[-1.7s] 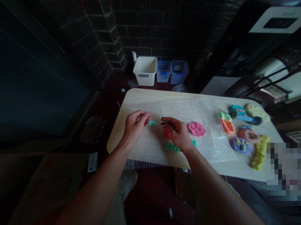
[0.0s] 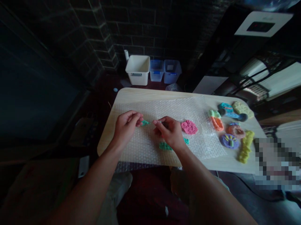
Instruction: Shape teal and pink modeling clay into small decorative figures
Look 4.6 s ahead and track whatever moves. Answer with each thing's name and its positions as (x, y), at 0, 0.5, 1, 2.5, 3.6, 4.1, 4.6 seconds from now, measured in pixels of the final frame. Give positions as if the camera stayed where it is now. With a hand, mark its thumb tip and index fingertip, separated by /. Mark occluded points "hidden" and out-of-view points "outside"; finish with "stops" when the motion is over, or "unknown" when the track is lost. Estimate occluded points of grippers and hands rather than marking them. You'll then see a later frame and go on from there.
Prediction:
right hand: (153, 120)/(157, 124) (155, 118)/(151, 122) (153, 122)/(154, 125) (153, 122)/(150, 121) (148, 125)/(151, 131) (145, 131)/(150, 131) (149, 128)/(148, 122)

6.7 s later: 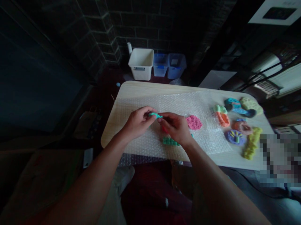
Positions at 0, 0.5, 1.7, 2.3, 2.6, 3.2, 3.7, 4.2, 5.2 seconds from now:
irregular teal clay lump: (155, 115) (160, 118) (144, 113) stops
left hand: (156, 116)/(158, 114) (163, 121)/(164, 116) (147, 114)/(146, 112) (140, 109)/(141, 108) (137, 108)/(138, 107) (136, 108)/(138, 107) (135, 111)/(136, 110) (140, 108)/(140, 107) (135, 109)/(136, 111)
right hand: (157, 120)/(156, 116) (162, 122)/(161, 120) (168, 114)/(170, 118) (164, 113)/(166, 119) (158, 111)/(155, 112) (159, 115)/(158, 112) (179, 107)/(183, 111) (188, 102)/(184, 108) (180, 109)/(180, 107)

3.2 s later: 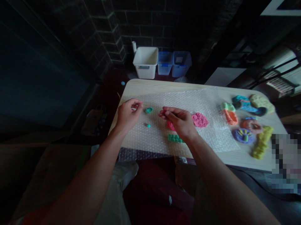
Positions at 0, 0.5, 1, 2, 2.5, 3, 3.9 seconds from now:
left hand: (142, 105)/(143, 104) (141, 108)/(142, 107) (146, 105)/(146, 104) (140, 106)/(141, 108) (140, 107)/(141, 109) (152, 113)/(152, 111) (155, 107)/(154, 107)
right hand: (165, 111)/(163, 109) (185, 103)/(188, 108) (194, 99)/(190, 105) (186, 106)/(186, 104) (183, 106)/(185, 108) (172, 112)/(171, 112) (164, 111)/(162, 113)

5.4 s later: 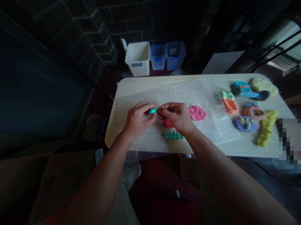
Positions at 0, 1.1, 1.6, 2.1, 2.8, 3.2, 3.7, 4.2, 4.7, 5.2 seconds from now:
irregular teal clay lump: (153, 111) (150, 110) (146, 106) (145, 108) (147, 111) stops
small teal clay ball: hidden hidden hidden hidden hidden hidden (159, 108) (152, 110) (156, 109) (160, 109)
left hand: (153, 114)/(157, 109) (151, 112)/(151, 108) (147, 109)/(148, 105) (147, 110)/(147, 106) (147, 112)/(148, 106) (144, 105)/(145, 104) (156, 109)/(156, 109) (154, 110)/(154, 109) (156, 112)/(158, 115) (138, 102)/(141, 102)
right hand: (155, 109)/(157, 112) (158, 105)/(160, 111) (161, 104)/(161, 105) (160, 102)/(166, 111) (172, 95)/(169, 101) (157, 108)/(158, 111) (155, 109)/(157, 107) (151, 115)/(149, 108) (151, 117)/(147, 111) (155, 111)/(154, 109)

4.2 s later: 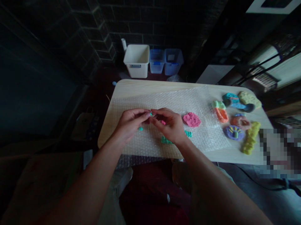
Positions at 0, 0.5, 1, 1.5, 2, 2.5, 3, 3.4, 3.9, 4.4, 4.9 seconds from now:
small teal clay ball: (151, 114) (155, 114) (158, 114) (159, 115) (161, 115) (159, 115) (155, 117) (156, 117) (158, 117) (159, 118) (161, 118)
left hand: (153, 115)/(153, 114) (154, 117)/(156, 120) (137, 105)/(139, 106) (142, 117)/(143, 109) (134, 111)/(135, 107) stops
right hand: (150, 120)/(148, 112) (149, 121)/(145, 115) (153, 116)/(153, 114) (160, 111)/(157, 116) (161, 110)/(157, 114) (157, 111)/(154, 115) (155, 116)/(154, 114) (156, 119)/(159, 118) (156, 118)/(155, 117) (157, 111)/(158, 118) (157, 110)/(157, 120)

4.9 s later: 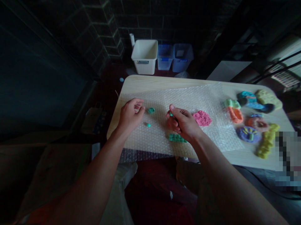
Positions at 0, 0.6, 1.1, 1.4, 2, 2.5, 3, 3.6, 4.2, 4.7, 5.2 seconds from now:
small teal clay ball: (171, 115) (162, 112) (153, 111) (155, 112) (159, 113) (162, 113) (165, 112) (167, 113) (168, 114) (170, 114) hidden
left hand: (143, 107)/(144, 103) (165, 112)/(166, 113) (156, 108)/(157, 112) (162, 110)/(159, 113) (163, 112)/(160, 112) (154, 103)/(155, 116) (152, 105)/(154, 112) (151, 107)/(153, 111) (151, 107)/(152, 112) (150, 106)/(151, 112) (148, 106)/(150, 110)
right hand: (168, 107)/(167, 117) (160, 116)/(162, 108) (164, 112)/(163, 106) (165, 112)/(163, 107) (162, 114)/(161, 108) (159, 116)/(159, 114) (161, 112)/(162, 112) (160, 113)/(163, 113) (164, 116)/(168, 114) (163, 114)/(167, 115) (167, 110)/(164, 112)

